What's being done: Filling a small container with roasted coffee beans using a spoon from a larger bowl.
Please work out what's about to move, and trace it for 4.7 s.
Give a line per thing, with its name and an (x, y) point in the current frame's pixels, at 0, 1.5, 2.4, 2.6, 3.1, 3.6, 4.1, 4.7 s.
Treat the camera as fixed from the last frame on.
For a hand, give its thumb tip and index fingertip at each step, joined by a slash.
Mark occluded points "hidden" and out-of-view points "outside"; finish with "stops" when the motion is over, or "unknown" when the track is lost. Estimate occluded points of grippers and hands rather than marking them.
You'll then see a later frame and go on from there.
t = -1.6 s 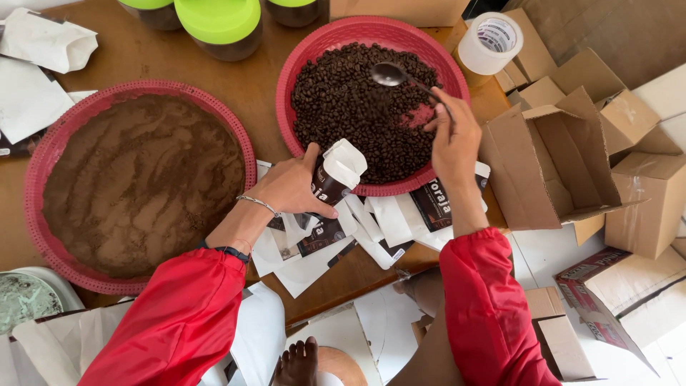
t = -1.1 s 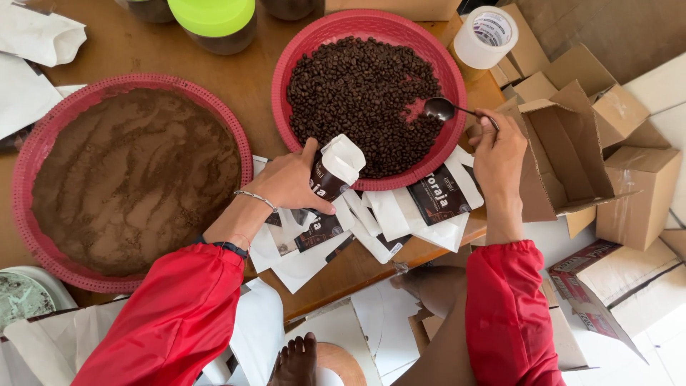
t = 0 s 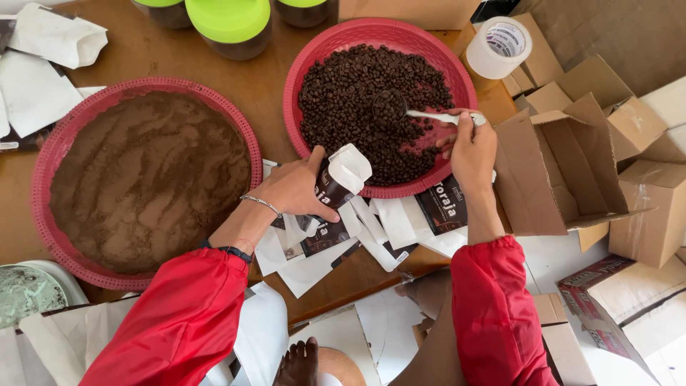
metal spoon: (427, 115) (475, 91) (455, 94) (455, 93) (451, 92) (438, 97) (441, 107) (438, 117)
black and white Toraja coffee pouch: (340, 179) (340, 180) (339, 181) (339, 181) (338, 181) (337, 180) (338, 180) (347, 166)
left hand: (337, 221)/(320, 163) (334, 221)/(320, 164) (333, 223)/(319, 170) (332, 222)/(319, 170) (332, 222)/(319, 168) (332, 222)/(319, 168) (333, 223)/(319, 166) (346, 206)/(323, 159)
right hand: (468, 116)/(449, 115) (493, 107)/(494, 90) (489, 110)/(477, 106) (490, 110)/(479, 103) (491, 109)/(480, 101) (471, 110)/(464, 105) (477, 116)/(468, 112) (486, 129)/(469, 124)

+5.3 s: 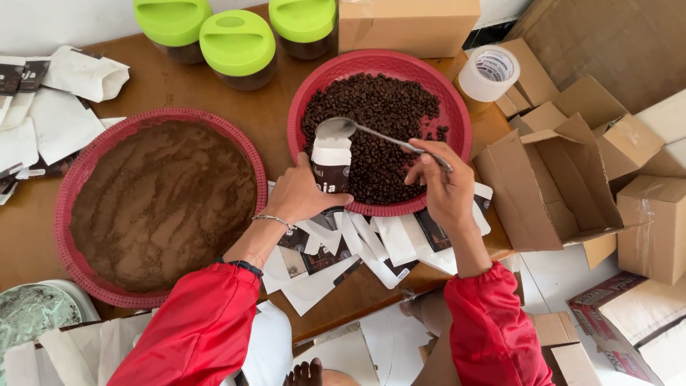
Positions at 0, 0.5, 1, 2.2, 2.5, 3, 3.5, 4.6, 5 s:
metal spoon: (381, 136) (453, 104) (431, 106) (407, 113) (402, 112) (403, 119) (371, 135) (387, 87) (377, 88)
black and white Toraja coffee pouch: (331, 166) (331, 174) (333, 180) (331, 178) (331, 177) (332, 177) (326, 169) (332, 181) (333, 181)
left hand: (349, 199)/(310, 171) (338, 208)/(310, 170) (334, 218)/(312, 175) (333, 215)/(310, 173) (333, 215)/(310, 173) (334, 214)/(310, 172) (340, 203)/(304, 170) (331, 218)/(309, 177) (331, 217)/(310, 176)
right hand: (430, 152)/(411, 141) (473, 123)/(470, 108) (449, 123)/(445, 111) (461, 118)/(434, 116) (459, 116)/(433, 114) (458, 120)/(432, 121) (426, 141)/(401, 137) (409, 108)/(406, 93) (401, 110)/(397, 95)

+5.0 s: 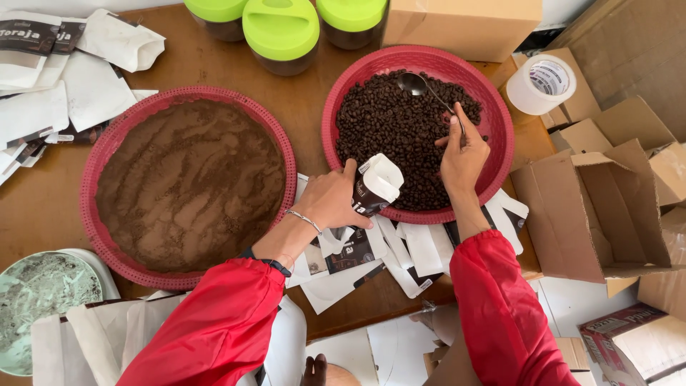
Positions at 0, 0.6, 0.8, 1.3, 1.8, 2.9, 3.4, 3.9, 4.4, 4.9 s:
metal spoon: (435, 94) (436, 113) (446, 116) (453, 138) (430, 147) (422, 133) (490, 109) (431, 109) (419, 131) (437, 119)
black and white Toraja coffee pouch: (374, 187) (373, 186) (372, 186) (372, 176) (367, 173) (362, 205) stops
left hand: (368, 224)/(350, 178) (367, 224)/(349, 176) (368, 224)/(349, 175) (376, 216)/(348, 173) (380, 211)/(344, 173) (356, 241)/(360, 179) stops
right hand: (457, 121)/(456, 105) (473, 126)/(462, 121) (485, 127)/(473, 122) (507, 146)/(490, 140) (483, 163)/(468, 154) (448, 152)/(437, 140) (523, 131)/(516, 118) (453, 128)/(449, 113) (450, 138)/(438, 136) (477, 135)/(463, 127)

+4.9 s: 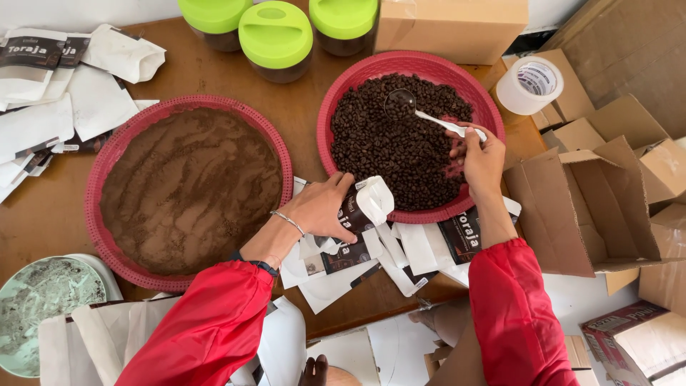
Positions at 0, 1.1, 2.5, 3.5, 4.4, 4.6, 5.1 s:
metal spoon: (433, 119) (435, 100) (420, 124) (423, 123) (419, 116) (413, 122) (408, 127)
right hand: (472, 133)/(459, 126) (468, 125)/(458, 111) (457, 131)/(447, 129) (460, 131)/(448, 128) (454, 128)/(443, 122) (447, 130)/(437, 125) (442, 134)/(433, 132)

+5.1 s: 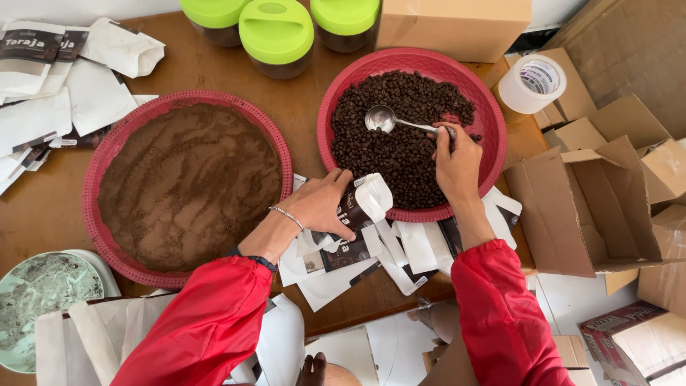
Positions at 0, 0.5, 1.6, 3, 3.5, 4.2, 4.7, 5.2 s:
metal spoon: (409, 124) (419, 122) (414, 135) (425, 133) (426, 135) (444, 127) (405, 150) (404, 143)
black and white Toraja coffee pouch: (362, 204) (362, 203) (361, 204) (361, 199) (360, 171) (337, 152) (332, 154) (333, 157)
left hand: (350, 239)/(345, 185) (350, 239)/(345, 184) (349, 239)/(346, 184) (353, 236)/(346, 184) (367, 204)/(335, 172) (355, 184)/(317, 154) (352, 183)/(315, 156) (352, 188)/(315, 158)
right hand: (445, 131)/(435, 129) (458, 129)/(448, 127) (451, 132)/(441, 135) (469, 134)/(455, 134) (478, 143)/(463, 141) (489, 136)/(477, 130) (444, 134)/(436, 146) (445, 127)/(435, 142)

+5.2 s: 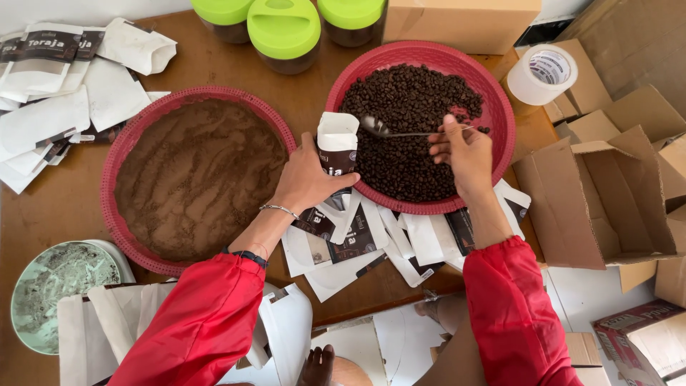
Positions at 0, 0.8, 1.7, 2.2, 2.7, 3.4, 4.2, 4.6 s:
metal spoon: (409, 134) (400, 154) (408, 144) (415, 134) (420, 134) (420, 127) stops
black and white Toraja coffee pouch: (338, 148) (341, 151) (344, 154) (345, 157) (347, 160) (349, 165) stops
left hand: (356, 178)/(320, 150) (360, 181)/(323, 154) (362, 186)/(328, 158) (362, 187)/(328, 160) (363, 190)/(329, 162) (364, 196)/(329, 165) stops
right hand: (450, 116)/(441, 132) (437, 130)/(429, 145) (435, 132)/(434, 138) (458, 127)/(449, 132) (461, 126)/(454, 134) (462, 123)/(453, 129) (452, 129)/(444, 130) (454, 125)/(446, 128)

